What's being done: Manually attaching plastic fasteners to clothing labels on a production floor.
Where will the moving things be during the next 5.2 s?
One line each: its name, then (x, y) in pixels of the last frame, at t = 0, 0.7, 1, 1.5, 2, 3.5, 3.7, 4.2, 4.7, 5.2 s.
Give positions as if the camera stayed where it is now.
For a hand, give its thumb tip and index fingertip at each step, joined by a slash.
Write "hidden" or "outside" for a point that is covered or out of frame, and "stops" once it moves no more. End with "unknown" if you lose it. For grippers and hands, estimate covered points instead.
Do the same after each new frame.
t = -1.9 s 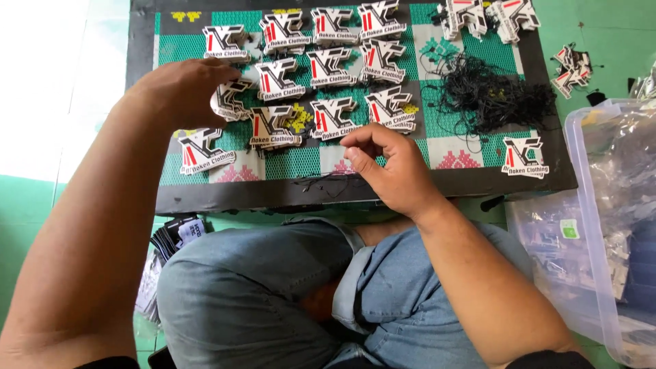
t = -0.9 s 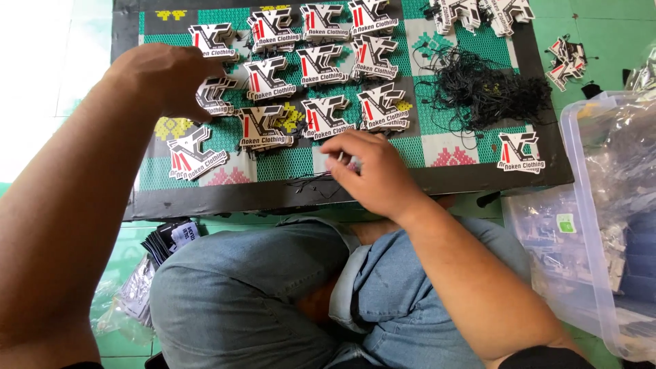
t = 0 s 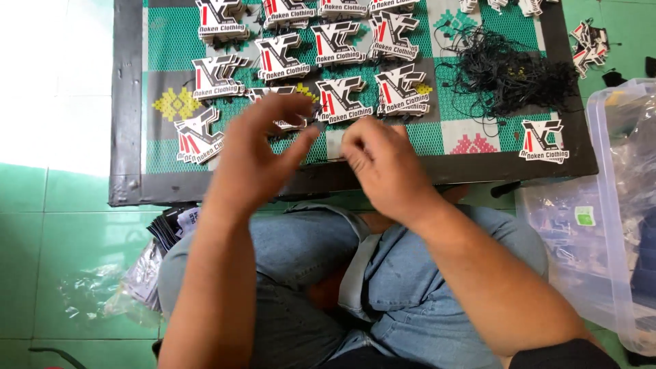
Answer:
Noken Clothing logo tag: (200, 136) (200, 136) (200, 136) (200, 136) (200, 136) (323, 145) (324, 144) (326, 154) (327, 158) (303, 152)
black string fastener: (338, 138) (349, 124) (346, 112) (331, 159) (316, 153) (322, 142) (324, 141) (324, 147) (329, 145) (322, 143)
left hand: (315, 135)/(314, 108) (333, 151)/(335, 148) (314, 142)/(317, 133) (335, 163)/(321, 175) (223, 151)/(176, 111) (314, 157)/(323, 144) (315, 156)/(321, 144) (325, 163)/(329, 159) (319, 168)/(336, 151) (298, 161)/(310, 150)
right hand: (343, 149)/(349, 154) (389, 110)/(399, 86) (404, 113)/(400, 97) (343, 172)/(335, 158) (348, 160)/(348, 160) (340, 152)/(343, 157) (340, 151)/(343, 155) (339, 153)/(343, 159) (337, 156)/(337, 140) (349, 148)/(350, 149)

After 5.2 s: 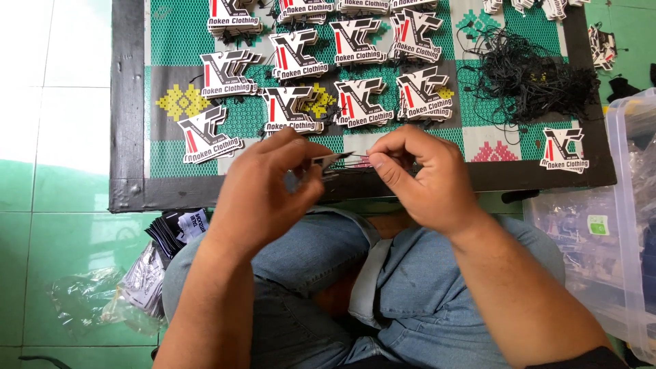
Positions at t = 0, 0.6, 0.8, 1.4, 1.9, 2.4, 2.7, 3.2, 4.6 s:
Noken Clothing logo tag: (328, 162) (363, 197) (354, 166) (221, 71) (237, 72) (237, 74) (233, 80) (239, 82) (239, 82)
black string fastener: (358, 158) (348, 170) hidden hidden hidden hidden hidden hidden hidden
black string fastener: hidden hidden hidden (349, 174) (349, 174) (349, 174) (349, 174) (336, 176) (366, 179)
left hand: (319, 170)/(332, 158) (342, 192)/(343, 185) (331, 166)/(328, 160) (179, 51)/(194, 39) (248, 61)/(190, 58) (246, 68)/(200, 58) (230, 72)/(179, 50) (304, 183)/(302, 171) (337, 151)/(323, 155)
right hand: (373, 157)/(374, 158) (349, 195)/(360, 195) (341, 190)/(337, 186) (346, 180)/(338, 179) (379, 156)/(372, 150) (388, 141)/(383, 136) (367, 159)/(368, 160) (353, 179)/(356, 177) (383, 150)/(380, 153)

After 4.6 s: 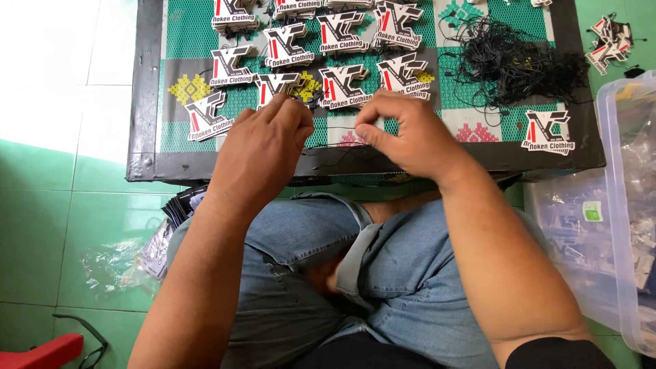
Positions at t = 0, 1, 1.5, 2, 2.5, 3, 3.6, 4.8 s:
Noken Clothing logo tag: (209, 117) (209, 117) (198, 116) (177, 106) (317, 128) (322, 131) (323, 143) (323, 161)
black string fastener: (333, 146) (322, 148) (339, 149) (342, 142) (333, 125) (332, 128) (329, 139) (345, 137)
left hand: (315, 125)/(303, 130) (287, 138)/(283, 134) (200, 132)/(183, 137) (190, 120)/(175, 125) (320, 140)/(312, 145) (321, 139)/(323, 131) (323, 150)/(333, 127) (315, 170)/(316, 167)
right hand: (354, 123)/(352, 127) (336, 138)/(344, 150) (349, 119)/(348, 130) (350, 120)/(354, 130) (339, 125)/(339, 136) (337, 126)/(338, 137) (333, 129)/(334, 118) (361, 114)/(361, 110)

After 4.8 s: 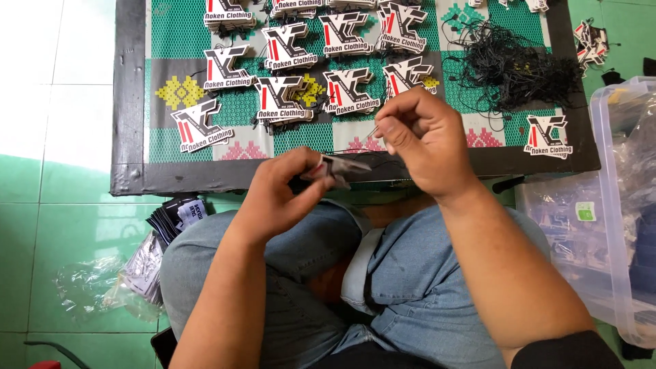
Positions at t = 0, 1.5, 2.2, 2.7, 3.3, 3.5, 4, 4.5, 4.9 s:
Noken Clothing logo tag: (336, 170) (219, 58) (221, 63) stops
Noken Clothing logo tag: (201, 126) (201, 126) (201, 126) (201, 126) (201, 126) (201, 126) (202, 117) (193, 123) (250, 105)
black string fastener: hidden (324, 159) (330, 153) (326, 153) (331, 156) (330, 156) (331, 156) (330, 154) (341, 141)
left hand: (326, 178)/(328, 176) (223, 65)/(216, 76) (265, 123)/(264, 108) (307, 160)/(304, 160) (326, 158)/(320, 156) (324, 157)/(318, 155) (228, 126)/(183, 121) (207, 135)/(165, 135) (262, 109)/(259, 126)
right hand: (377, 121)/(376, 117) (336, 153)/(334, 150) (347, 158)/(349, 157) (347, 160)/(350, 158) (333, 157)/(335, 160) (336, 159)/(333, 162) (347, 143)/(340, 150) (347, 142)/(341, 149) (353, 136)/(349, 138)

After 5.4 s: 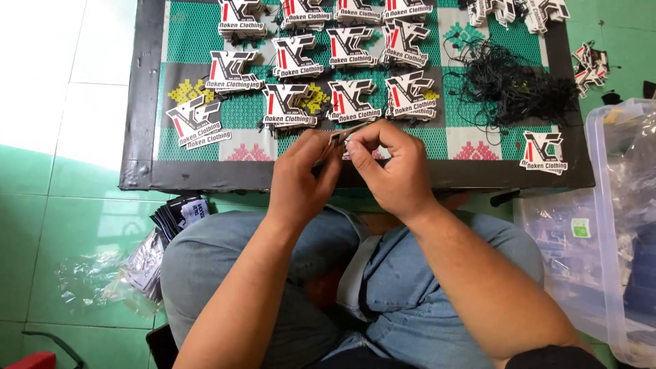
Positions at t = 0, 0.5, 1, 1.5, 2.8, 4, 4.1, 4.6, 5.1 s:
Noken Clothing logo tag: (340, 137) (328, 146) (328, 152) (325, 156) (310, 163) (301, 153) (303, 156) (318, 159) (323, 161)
black string fastener: (346, 144) (352, 139) (354, 138) (353, 136) (343, 146) (347, 155) (348, 156) (352, 161) (340, 156)
left hand: (339, 145)/(337, 154) (344, 153)/(340, 156) (345, 155)/(345, 158) (344, 158)/(345, 163) (338, 164)/(347, 146) (309, 163)/(328, 157) (315, 166)/(331, 163) (321, 167)/(335, 157) (324, 164)/(336, 155)
right hand: (348, 139)/(348, 145) (358, 132)/(354, 137) (359, 131)/(357, 134) (360, 131)/(357, 133) (343, 146)/(339, 137) (340, 171)/(328, 129) (331, 184)/(317, 131) (325, 167)/(321, 162) (323, 175)/(323, 129)

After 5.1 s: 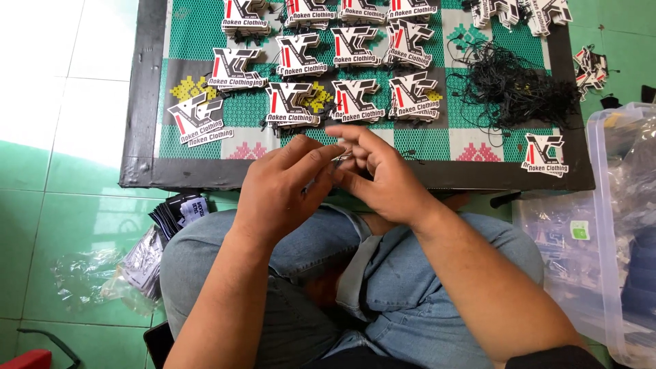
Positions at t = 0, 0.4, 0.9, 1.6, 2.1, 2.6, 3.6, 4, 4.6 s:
Noken Clothing logo tag: (336, 160) (342, 164) (352, 187) (351, 200) (341, 192) (336, 228) (235, 68) stops
black string fastener: (346, 156) (352, 161) (350, 178) (351, 183) (345, 177) (346, 200) hidden hidden hidden
left hand: (331, 163)/(342, 155) (325, 168)/(341, 163) (332, 188)/(334, 191) (334, 201)/(341, 192) (324, 195)/(330, 186) (330, 218)/(320, 210) (226, 67)/(193, 28) (319, 167)/(318, 154) (330, 155)/(321, 154)
right hand: (329, 174)/(329, 128) (335, 170)/(339, 169) (340, 188)/(335, 178) (331, 208)/(330, 177) (347, 181)/(348, 189) (359, 187)/(359, 204) (385, 137)/(379, 131) (364, 159)/(363, 153) (347, 157)/(340, 137)

